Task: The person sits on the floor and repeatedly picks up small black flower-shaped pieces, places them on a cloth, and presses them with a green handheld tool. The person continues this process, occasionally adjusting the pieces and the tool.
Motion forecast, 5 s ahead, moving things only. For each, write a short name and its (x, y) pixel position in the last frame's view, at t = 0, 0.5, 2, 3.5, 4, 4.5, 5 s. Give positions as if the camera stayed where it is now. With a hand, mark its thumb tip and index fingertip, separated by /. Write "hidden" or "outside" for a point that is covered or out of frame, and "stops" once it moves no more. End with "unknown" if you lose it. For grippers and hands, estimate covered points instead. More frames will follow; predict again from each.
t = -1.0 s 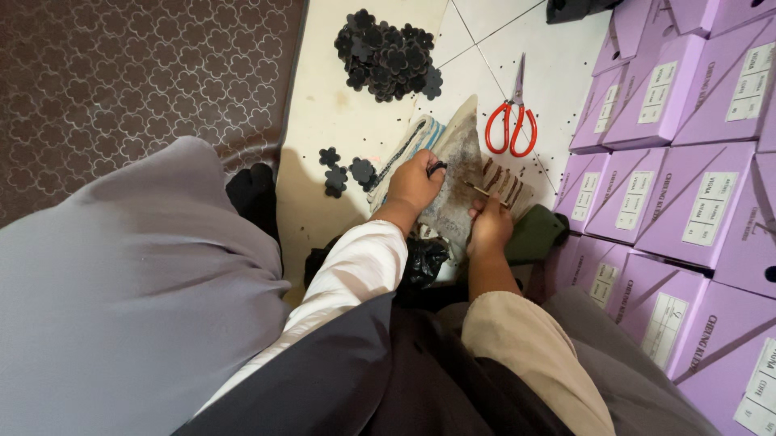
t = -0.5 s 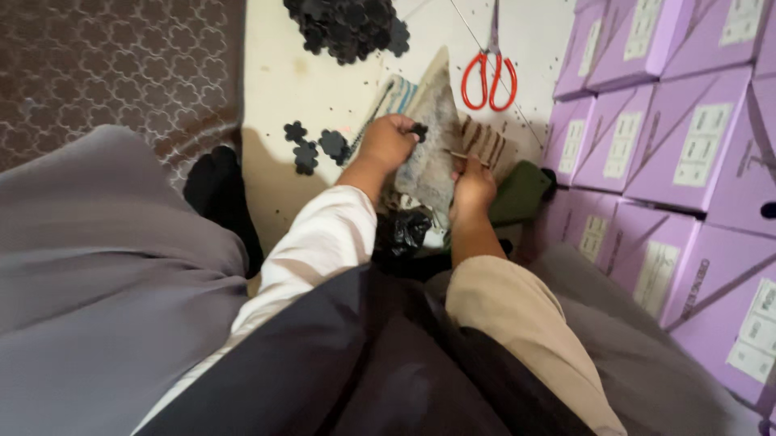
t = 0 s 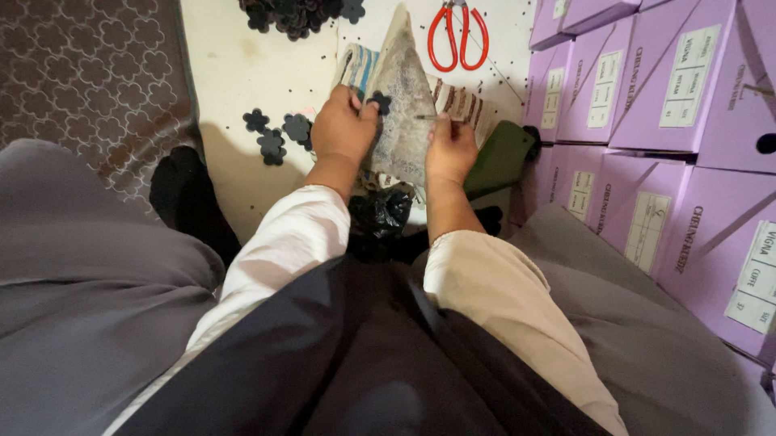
black flower-shaped piece: (380, 103) (381, 105) (393, 111) (393, 111) hidden hidden hidden
thin metal hole punch: (436, 119) (427, 106) (416, 118) (409, 121) (410, 120) (408, 109) (409, 104)
left hand: (371, 108)/(355, 110) (376, 110)/(369, 102) (389, 115)/(361, 94) (384, 119)/(377, 97) (400, 113)/(405, 96) (404, 111)/(408, 103) (403, 110)/(410, 101)
right hand: (443, 113)/(440, 122) (426, 108)/(432, 106) (410, 118)/(414, 114) (402, 121)/(410, 116) (400, 112)/(408, 105) (422, 112)/(450, 102) (472, 158)/(494, 176)

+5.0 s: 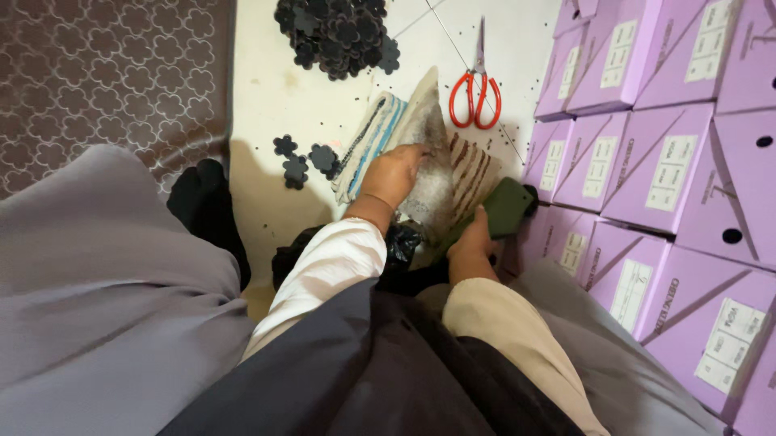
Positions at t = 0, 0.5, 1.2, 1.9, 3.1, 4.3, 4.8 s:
green plastic shoe last: (497, 214) (498, 211) (531, 164) (480, 128) (508, 128) (441, 155) (459, 143)
right hand: (472, 208)/(489, 226) (465, 212)/(494, 234) (550, 147)/(530, 135) (436, 170)/(500, 141) (444, 170)/(505, 151) (422, 199)/(454, 153) (430, 184)/(476, 147)

